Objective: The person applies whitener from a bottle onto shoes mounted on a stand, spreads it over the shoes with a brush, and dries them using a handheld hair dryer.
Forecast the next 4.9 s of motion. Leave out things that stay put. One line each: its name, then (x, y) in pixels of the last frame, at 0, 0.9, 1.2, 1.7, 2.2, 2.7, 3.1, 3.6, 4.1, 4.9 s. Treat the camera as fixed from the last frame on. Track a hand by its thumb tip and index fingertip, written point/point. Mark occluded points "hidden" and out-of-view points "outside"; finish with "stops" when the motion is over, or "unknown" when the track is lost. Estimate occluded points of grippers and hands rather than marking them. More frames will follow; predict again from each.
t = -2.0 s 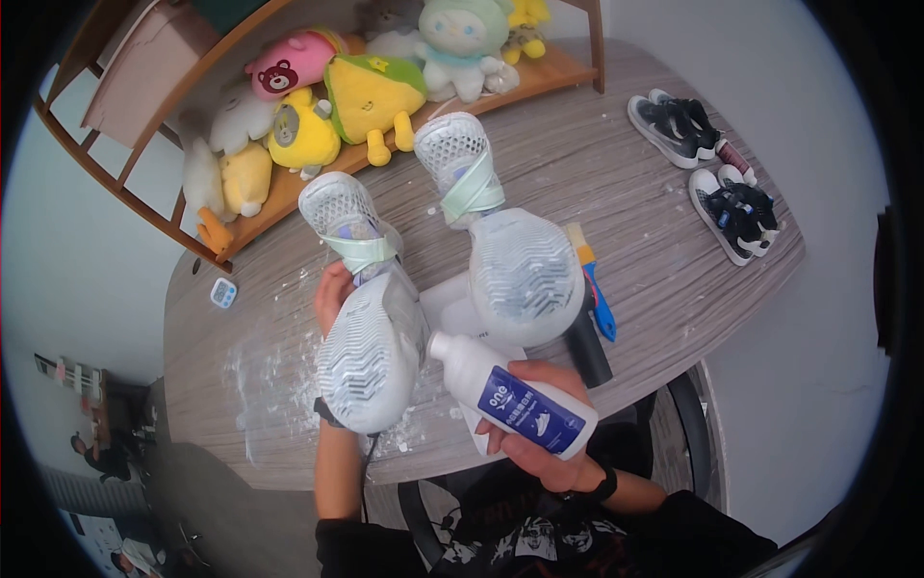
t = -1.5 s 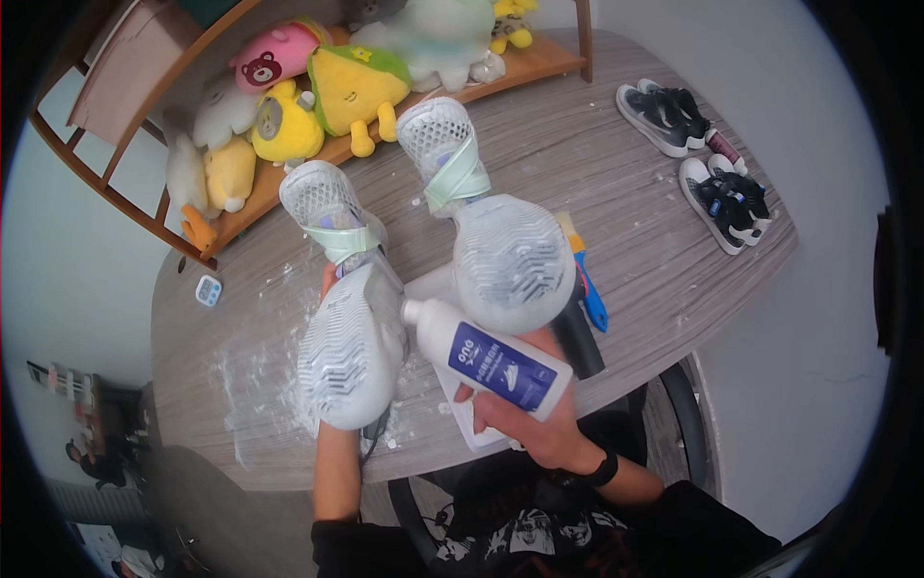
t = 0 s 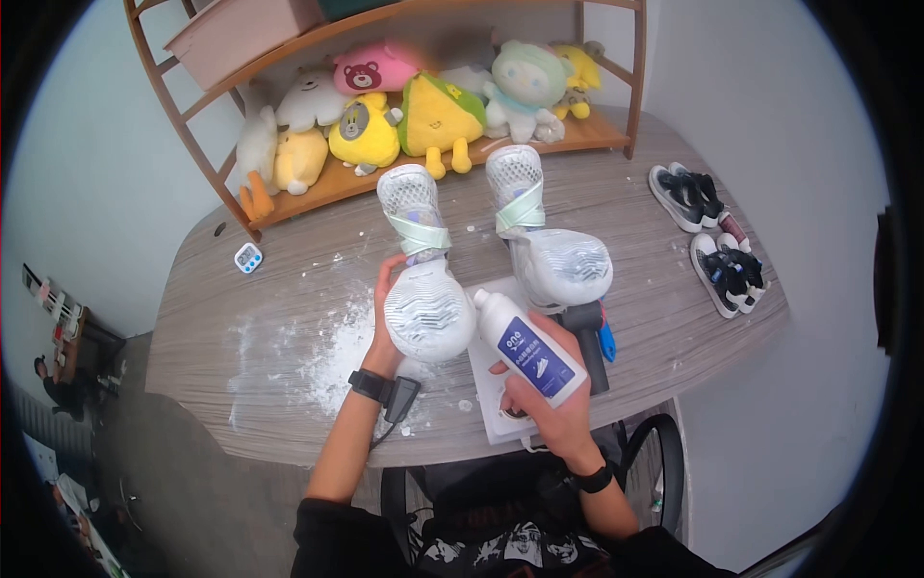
white whitener bottle with blue label: (530, 350) (524, 337) (522, 335) (537, 343) (544, 348) (540, 365) (534, 380) (518, 401) (456, 411) (447, 412)
left hand: (420, 277)/(410, 254) (410, 300)/(388, 266) (414, 311)/(392, 274) (426, 293)/(401, 255) (437, 282)/(408, 243) (438, 293)/(417, 252) (426, 291)/(407, 256) (421, 276)/(409, 251) (412, 271)/(411, 257) (408, 267)/(411, 259)
right hand: (509, 386)/(528, 316) (517, 366)/(531, 317) (517, 368)/(530, 316) (525, 374)/(545, 319) (540, 375)/(552, 325) (534, 391)/(549, 341) (524, 410)/(546, 354) (498, 433)/(532, 374) (452, 447)/(455, 408) (442, 447)/(438, 419)

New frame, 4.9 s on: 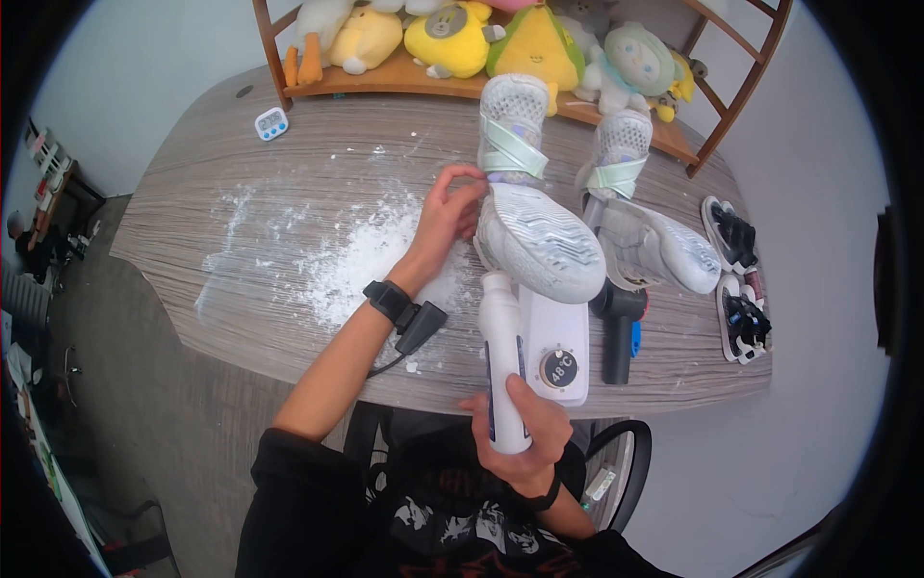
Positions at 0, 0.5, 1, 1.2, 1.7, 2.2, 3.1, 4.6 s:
white whitener bottle with blue label: (505, 364) (519, 369) (525, 370) (531, 373) (545, 378) (539, 379) (505, 374) (529, 396)
right hand: (478, 402)/(505, 371) (491, 401)/(524, 376) (494, 404)/(529, 379) (496, 407)/(538, 380) (514, 406)/(564, 381) (506, 405)/(554, 385) (473, 406)/(510, 385) (475, 429)/(531, 427)

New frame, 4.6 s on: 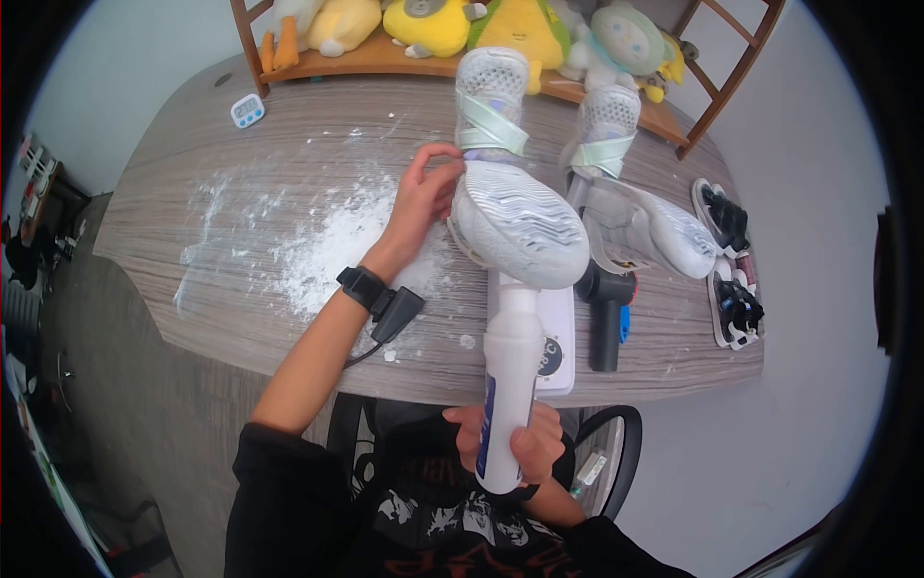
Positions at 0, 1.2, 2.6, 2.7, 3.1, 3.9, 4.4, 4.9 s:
white whitener bottle with blue label: (508, 389) (550, 387) (395, 305) (380, 309) (338, 320) (311, 232) (331, 245) (331, 249)
left hand: (457, 166)/(459, 157) (454, 167)/(459, 153) (312, 224)/(340, 179) (333, 297)/(362, 239) (382, 323)/(357, 265) (317, 283)/(359, 205) (346, 298)/(372, 218) (350, 300)/(369, 219)
right hand: (453, 423)/(508, 425) (485, 420)/(553, 416) (357, 349)/(379, 291) (343, 355)/(352, 297) (352, 420)/(302, 334) (642, 325)/(639, 314) (636, 316)/(632, 311) (633, 315)/(629, 311)

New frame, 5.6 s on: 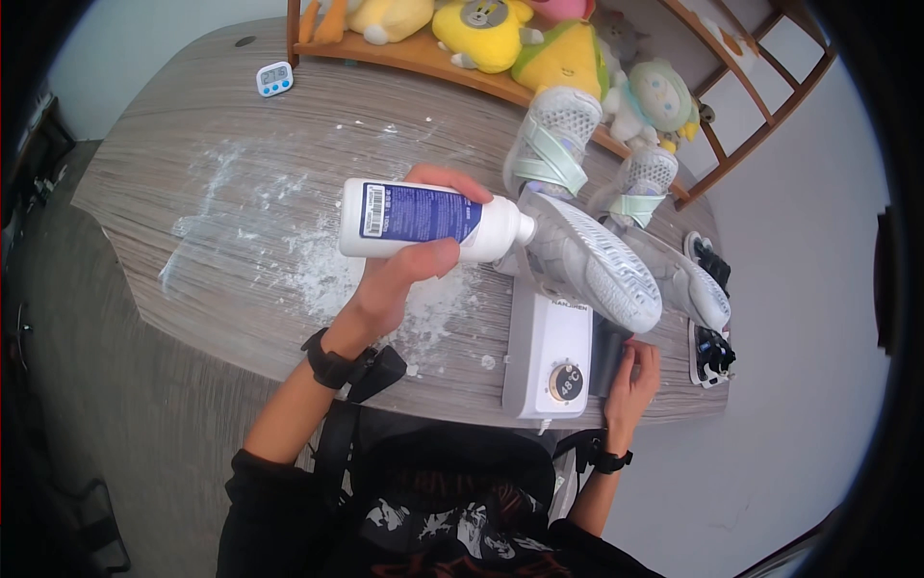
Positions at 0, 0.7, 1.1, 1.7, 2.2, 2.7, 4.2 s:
white whitener bottle with blue label: (432, 224) (433, 200) (438, 204) (438, 207) (439, 210) (439, 215) (462, 274)
left hand: (447, 253)/(469, 195) (439, 198)/(470, 179) (443, 198)/(474, 188) (442, 196)/(478, 198) (435, 196)/(479, 198) (430, 208)/(475, 196) (441, 307)/(503, 232)

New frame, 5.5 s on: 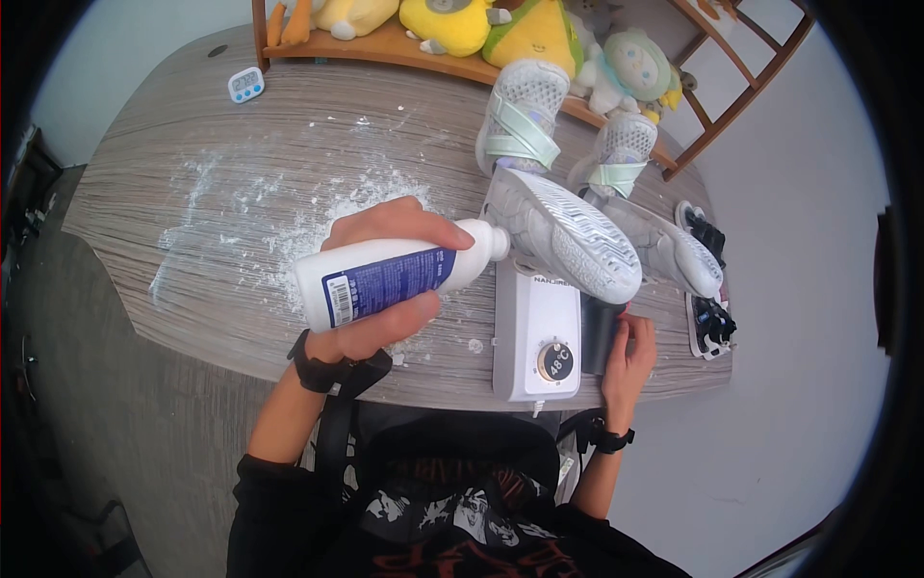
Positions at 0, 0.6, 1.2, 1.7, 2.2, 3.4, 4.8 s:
white whitener bottle with blue label: (397, 275) (390, 250) (406, 225) (413, 216) (418, 216) (707, 392) (665, 302)
left hand: (432, 312)/(454, 244) (425, 280)/(441, 218) (435, 249)/(450, 197) (439, 240)/(451, 191) (434, 229)/(440, 184) (582, 450)/(641, 425) unknown
right hand: (628, 324)/(624, 319) (627, 323)/(623, 318) (629, 324)/(626, 320) (632, 325)/(630, 320) (633, 328)/(633, 324) (645, 419)/(691, 411) (643, 334)/(650, 323)

